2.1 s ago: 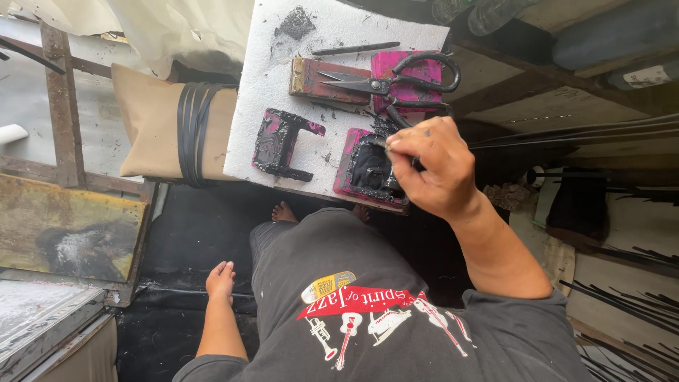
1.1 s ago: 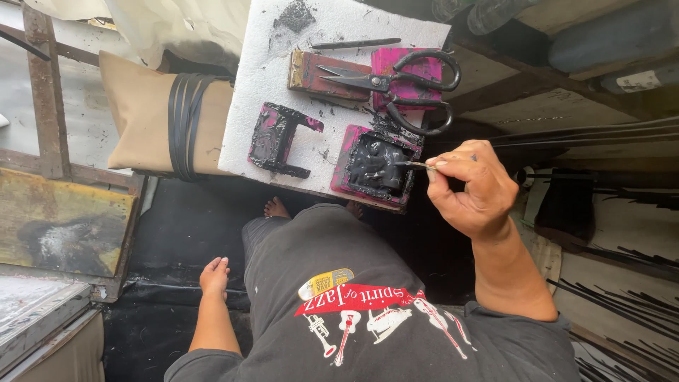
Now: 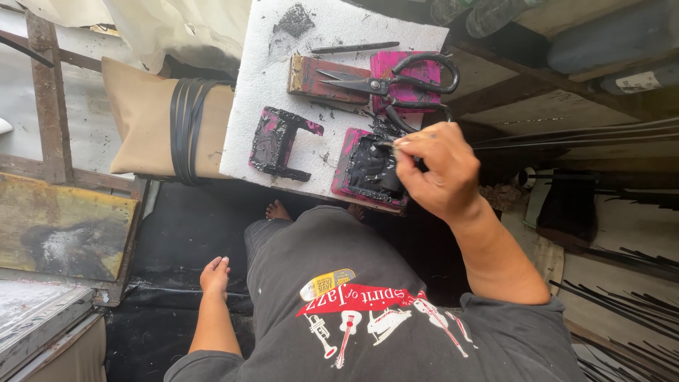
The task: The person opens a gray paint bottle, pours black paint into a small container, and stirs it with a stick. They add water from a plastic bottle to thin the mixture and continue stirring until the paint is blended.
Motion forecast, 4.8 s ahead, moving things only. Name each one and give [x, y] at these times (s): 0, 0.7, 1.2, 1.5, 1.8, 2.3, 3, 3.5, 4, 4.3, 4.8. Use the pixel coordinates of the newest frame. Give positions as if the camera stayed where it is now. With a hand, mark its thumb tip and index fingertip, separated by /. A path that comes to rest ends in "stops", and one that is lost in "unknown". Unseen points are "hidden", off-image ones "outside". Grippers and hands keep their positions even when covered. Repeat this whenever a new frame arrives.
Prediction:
thin stirring stick: [388, 144] [386, 158] [376, 175] [376, 177] [381, 175] [375, 183] [390, 165] [382, 167] [380, 150] [374, 149] [381, 156]
right hand: [400, 147]/[400, 151] [398, 158]/[397, 160] [391, 170]/[388, 174] [391, 171]/[390, 175] [393, 174]/[391, 177] [392, 175]/[390, 179] [398, 167]/[402, 168] [394, 168]/[393, 170] [394, 152]/[391, 155] [388, 153]/[383, 157] [376, 174]/[373, 180]

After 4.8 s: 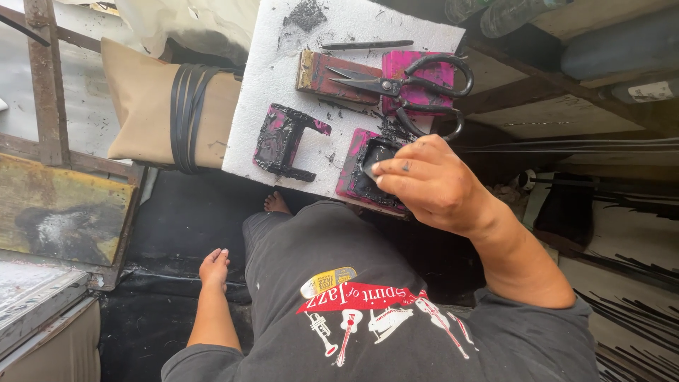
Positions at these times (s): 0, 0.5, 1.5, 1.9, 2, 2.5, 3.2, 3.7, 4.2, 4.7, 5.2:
clear plastic water bottle with blue cap: [509, 15] [509, 15] [509, 15] [509, 15] [509, 15] outside [498, 181] [497, 192] [504, 190] [492, 190] [547, 140]
left hand: [226, 251]/[219, 250] [226, 251]/[220, 251] [228, 248]/[221, 248] [228, 247]/[221, 247] [228, 248]/[223, 248] [223, 267]/[219, 269] [218, 228]/[212, 227] [226, 243]/[222, 243] [225, 246]/[221, 246] [224, 242]/[220, 241] [224, 248]/[219, 247]
right hand: [384, 178]/[380, 183] [410, 167]/[409, 170] [410, 164]/[412, 165] [428, 144]/[441, 138] [486, 104]/[502, 96] outside [500, 196]/[520, 152] [501, 196]/[492, 166] [508, 193]/[498, 163] [488, 195]/[489, 164] [523, 160]/[560, 127]

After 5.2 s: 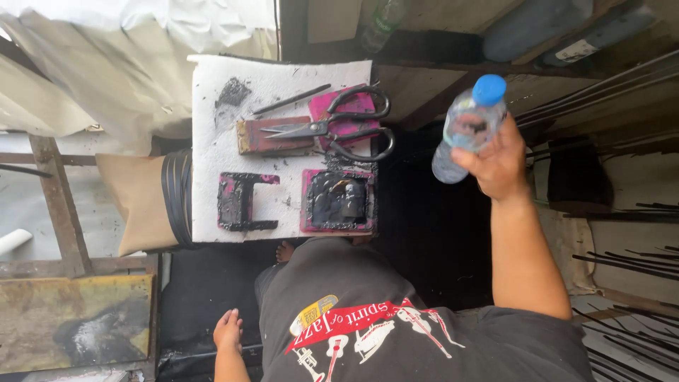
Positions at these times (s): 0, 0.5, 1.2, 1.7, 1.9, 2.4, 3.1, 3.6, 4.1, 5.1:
thin stirring stick: [338, 185] [338, 185] [337, 185] [337, 194] [330, 200] [334, 195] [333, 210] [338, 197] stops
clear plastic water bottle with blue cap: [469, 127] [443, 9] [398, 41] stops
left hand: [235, 309]/[232, 310] [236, 321]/[232, 322] [241, 303]/[234, 305] [250, 315]/[245, 317] [251, 319]/[246, 321] [247, 306]/[240, 308] [245, 310]/[240, 312] [245, 309]/[240, 311] [245, 309]/[239, 311] [291, 277]/[291, 280]
right hand: [451, 152]/[470, 115] [423, 21]/[447, 3] [342, 190]/[342, 178] [338, 198]/[338, 195] [333, 199]/[333, 197] [336, 193]/[336, 193] [331, 210]/[332, 210] [334, 203]/[333, 201] stops

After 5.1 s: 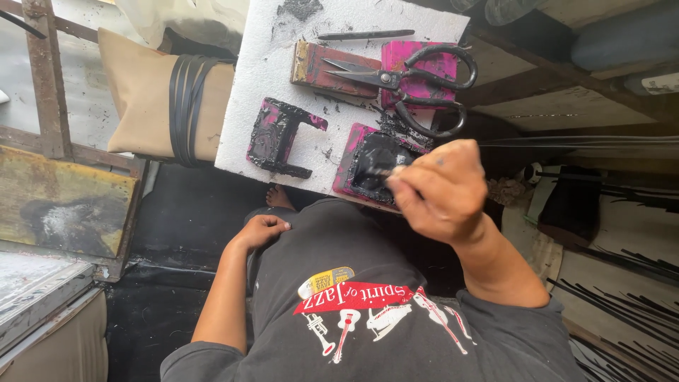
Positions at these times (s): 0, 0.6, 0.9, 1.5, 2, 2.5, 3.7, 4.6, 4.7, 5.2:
thin stirring stick: [386, 172] [396, 139] [391, 135] [405, 164] [431, 166] [434, 167] [411, 180] [414, 201] [415, 201] [429, 188]
left hand: [290, 228]/[287, 230] [287, 221]/[285, 219] [283, 219]/[281, 217] [276, 222]/[275, 220] stops
right hand: [390, 178]/[392, 176] [408, 144]/[410, 144] [400, 138]/[400, 137] [423, 167]/[423, 165] [445, 170]/[446, 169] [448, 168]/[446, 170] [419, 191]/[418, 187] [429, 211]/[426, 209] [432, 212]/[430, 209] [439, 200]/[439, 197]

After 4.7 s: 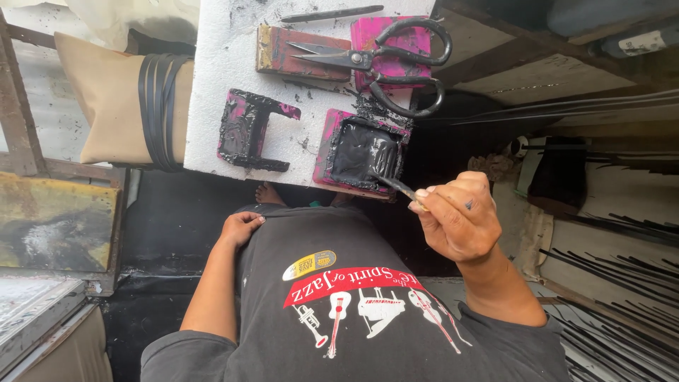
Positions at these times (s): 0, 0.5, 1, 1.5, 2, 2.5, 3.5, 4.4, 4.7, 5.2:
thin stirring stick: [402, 188] [415, 173] [407, 199] [387, 175] [387, 136] [396, 138] [403, 155] [407, 152] [406, 154] [377, 168]
right hand: [420, 197]/[418, 194] [426, 184]/[426, 181] [419, 209]/[421, 205] [399, 187]/[400, 179] [400, 139]/[400, 136] [410, 140]/[411, 138] [422, 158]/[422, 158] [424, 155]/[425, 157] [425, 156]/[425, 158] [393, 171]/[393, 170]

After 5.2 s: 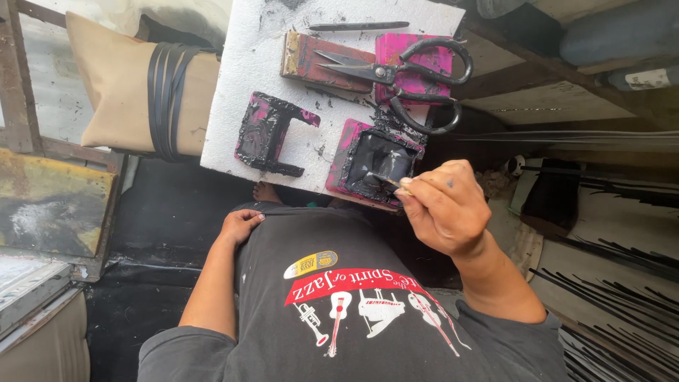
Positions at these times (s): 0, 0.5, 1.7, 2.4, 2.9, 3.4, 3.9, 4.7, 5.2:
thin stirring stick: [389, 180] [382, 169] [383, 160] [366, 186] [372, 180] [397, 154] [393, 150] [365, 163] [365, 182]
right hand: [406, 184]/[405, 183] [397, 177]/[398, 175] [394, 168]/[395, 165] [380, 184]/[379, 182] [381, 183]/[381, 180] [402, 163]/[403, 162] [400, 153]/[400, 151] [375, 170]/[375, 166] [379, 176]/[379, 176]

